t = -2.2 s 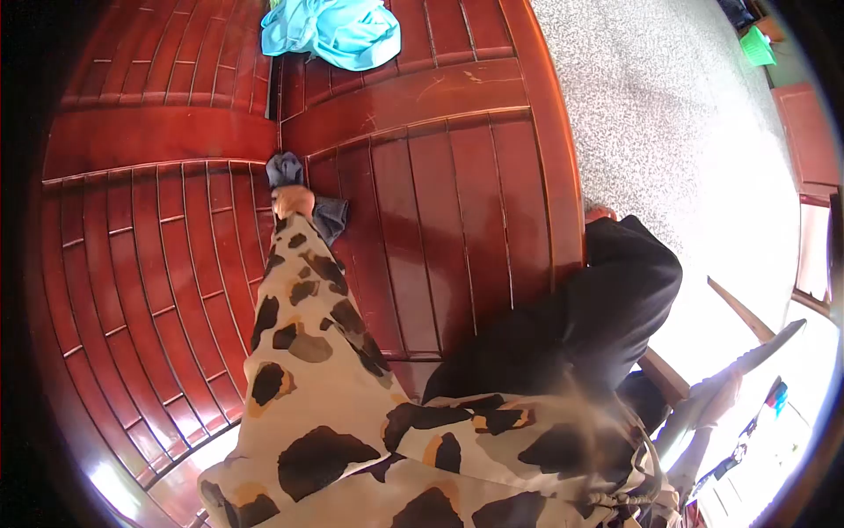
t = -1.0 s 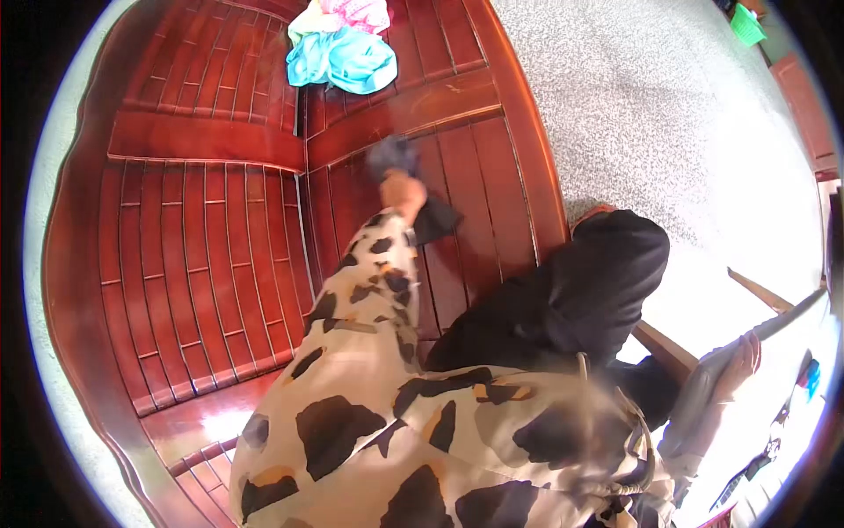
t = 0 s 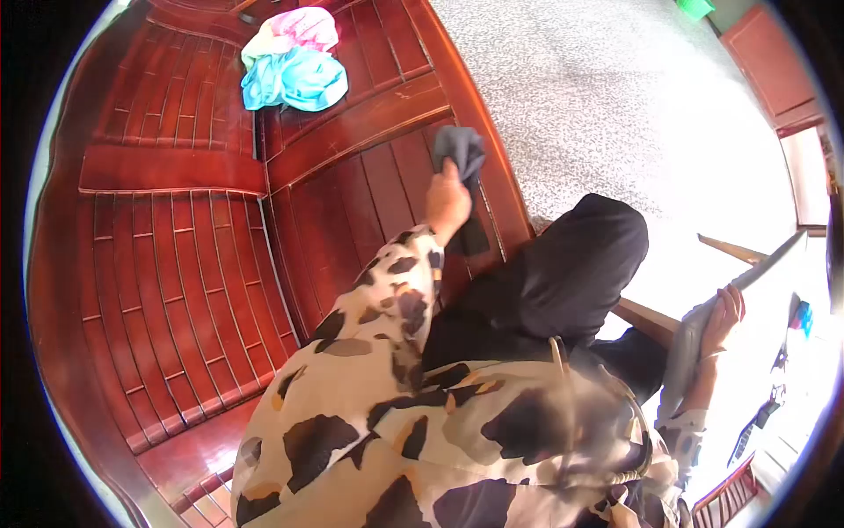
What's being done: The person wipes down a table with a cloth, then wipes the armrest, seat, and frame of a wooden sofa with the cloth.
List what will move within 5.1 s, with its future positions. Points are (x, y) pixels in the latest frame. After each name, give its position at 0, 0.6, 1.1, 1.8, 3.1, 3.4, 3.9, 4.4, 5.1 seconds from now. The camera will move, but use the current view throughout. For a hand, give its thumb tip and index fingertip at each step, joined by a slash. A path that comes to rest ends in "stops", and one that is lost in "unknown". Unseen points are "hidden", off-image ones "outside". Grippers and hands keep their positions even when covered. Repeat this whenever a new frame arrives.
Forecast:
dark gray cloth: (460, 169) (459, 189) (356, 222) (521, 169) (470, 96) (528, 194) (471, 56) (511, 199) (481, 237)
left hand: (455, 186)/(447, 162) (446, 208)/(442, 177) (363, 236)/(351, 226) (506, 175)/(513, 169) (465, 111)/(459, 87) (517, 223)/(533, 193) (464, 63)/(459, 53) (520, 217)/(529, 200) (461, 254)/(474, 236)

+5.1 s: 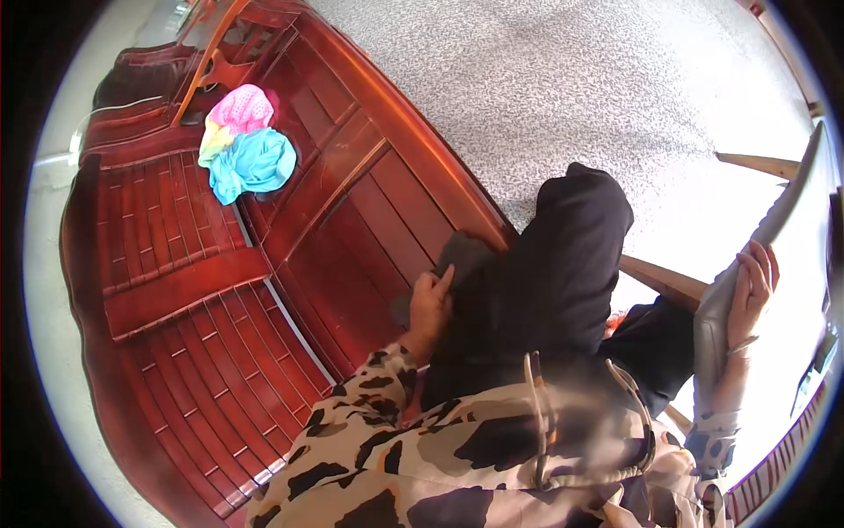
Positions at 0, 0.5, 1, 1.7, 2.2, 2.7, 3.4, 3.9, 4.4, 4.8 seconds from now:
dark gray cloth: (455, 265) (387, 154) (404, 250) (350, 192) (347, 266) (304, 267) (305, 254) (318, 231) (371, 182) (344, 339)
left hand: (441, 289)/(448, 268) (391, 159)/(386, 139) (393, 265)/(391, 254) (354, 193)/(352, 179) (354, 277)/(343, 251) (298, 274)/(295, 271) (306, 259)/(302, 245) (321, 230)/(314, 219) (391, 195)/(391, 183) (353, 341)/(352, 338)

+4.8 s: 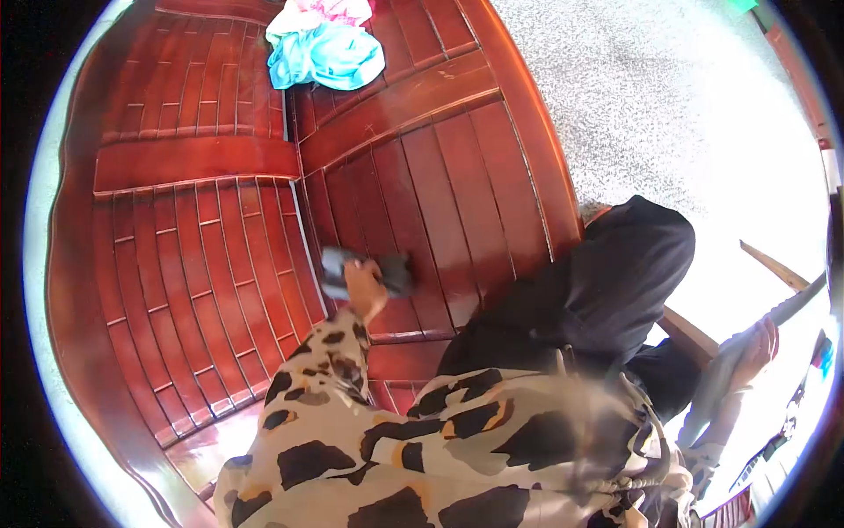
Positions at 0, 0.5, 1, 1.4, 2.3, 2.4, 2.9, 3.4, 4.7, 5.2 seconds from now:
dark gray cloth: (365, 273) (406, 237) (501, 185) (464, 248) (517, 216) (551, 166) (550, 146) (531, 77) (543, 190) (520, 81)
left hand: (373, 279)/(374, 275) (416, 241)/(418, 233) (523, 223)/(527, 200) (482, 270)/(489, 233) (529, 245)/(552, 209) (566, 192)/(584, 160) (583, 192)/(575, 172) (558, 111)/(551, 98) (537, 160)/(535, 158) (538, 121)/(535, 120)

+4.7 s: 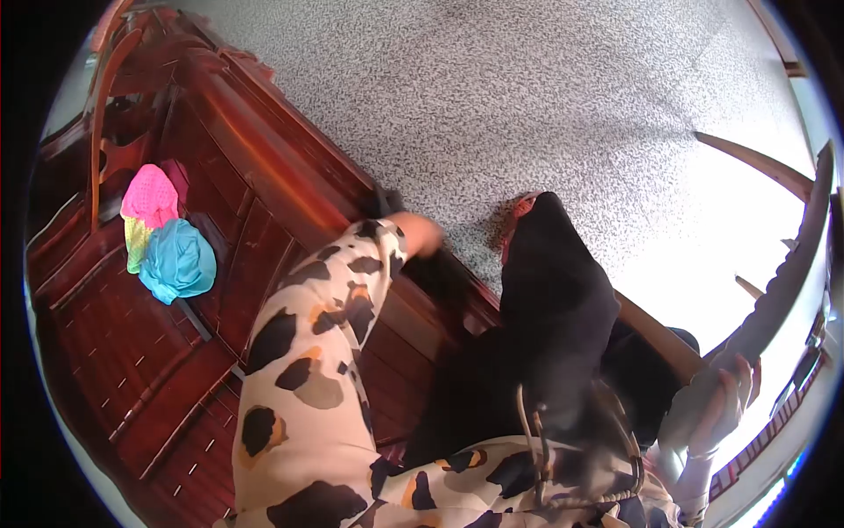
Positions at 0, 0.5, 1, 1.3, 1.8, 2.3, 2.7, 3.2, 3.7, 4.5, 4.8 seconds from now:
dark gray cloth: (425, 257) (329, 163) (451, 266) (370, 217) (402, 257) (392, 350) (336, 253) (438, 341) (300, 283) (324, 290) (321, 288)
left hand: (400, 231)/(399, 227) (374, 195)/(372, 192) (455, 262)/(448, 249) (405, 247)/(394, 233) (382, 275)/(391, 258) (417, 397)/(410, 379) (385, 291)/(358, 275) (419, 390)/(416, 376) (364, 308)/(334, 298) (384, 315)/(355, 307) (378, 314)/(351, 307)
right hand: (726, 392)/(726, 375) (720, 397)/(725, 374) (726, 395)/(727, 375) (727, 394)/(727, 378) (727, 397)/(727, 382) (725, 399)/(727, 386) (725, 399)/(727, 386) (727, 396)/(727, 384) (724, 399)/(726, 388) (685, 444)/(721, 440) (724, 411)/(752, 405)

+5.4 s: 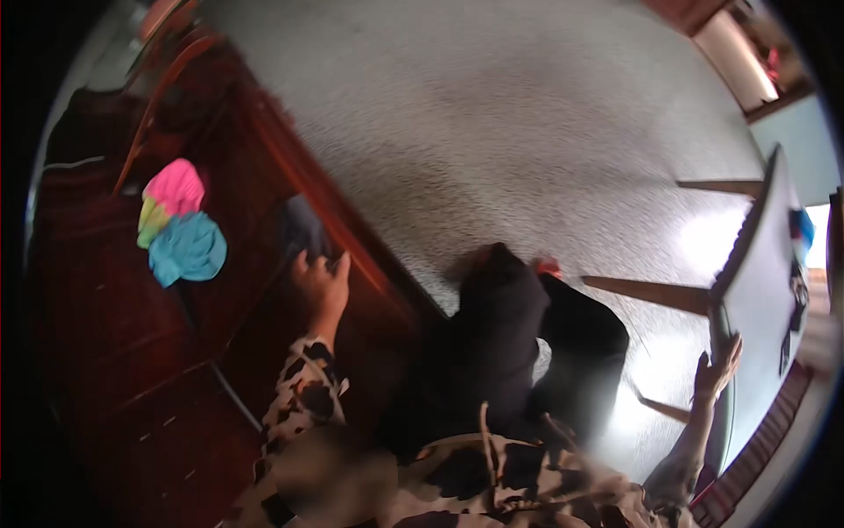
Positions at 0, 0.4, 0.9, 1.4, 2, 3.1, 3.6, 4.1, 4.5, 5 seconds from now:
dark gray cloth: (305, 231) (299, 203) (356, 166) (307, 101) (290, 107) (293, 124) (295, 132) (281, 120) (348, 202) (304, 148)
left hand: (345, 257)/(324, 259) (339, 228)/(321, 234) (380, 197)/(366, 191) (289, 190)/(251, 207) (311, 201)/(267, 200) (330, 234)/(285, 229) stops
right hand: (712, 346)/(736, 328) (528, 231)/(522, 208) (369, 179)/(364, 177) (313, 101)/(306, 88) (270, 109)/(263, 110) (296, 122)/(283, 126) (302, 135)/(295, 134) (285, 119)/(268, 120) (348, 186)/(327, 197) (305, 131)/(283, 140)

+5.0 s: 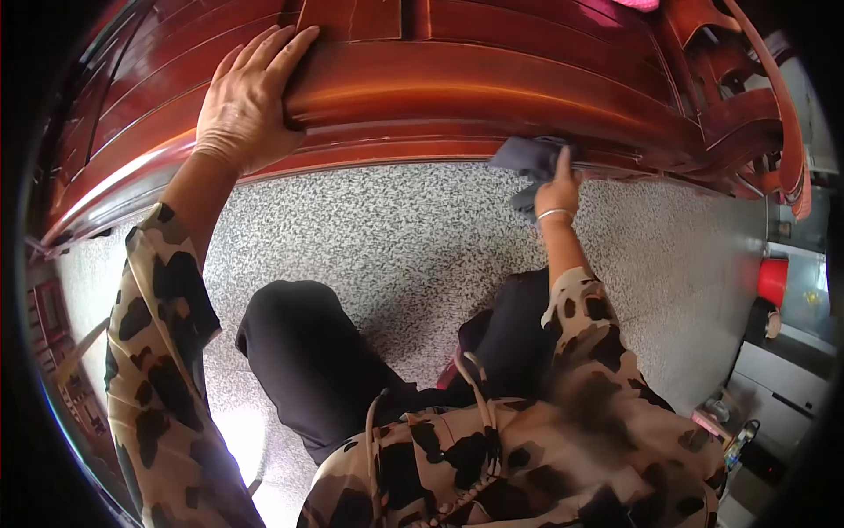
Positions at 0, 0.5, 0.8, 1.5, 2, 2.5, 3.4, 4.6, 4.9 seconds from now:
dark gray cloth: (534, 165) (527, 168) (398, 169) (656, 186) (533, 174) (608, 170) (397, 260) (371, 149) (246, 176)
left hand: (288, 109)/(316, 24) (286, 110)/(321, 25) (282, 111)/(319, 24) (272, 108)/(320, 27) (275, 110)/(323, 24) (283, 105)/(313, 23) (359, 223)/(364, 209) (332, 145)/(308, 152) (199, 169)/(208, 165)
right hand: (558, 185)/(571, 146) (531, 167)/(534, 157) (430, 184)/(433, 153) (653, 182)/(653, 179) (539, 181)/(540, 171) (600, 172)/(604, 160) (411, 247)/(397, 225) (534, 36)/(531, 19) (543, 37)/(538, 19)

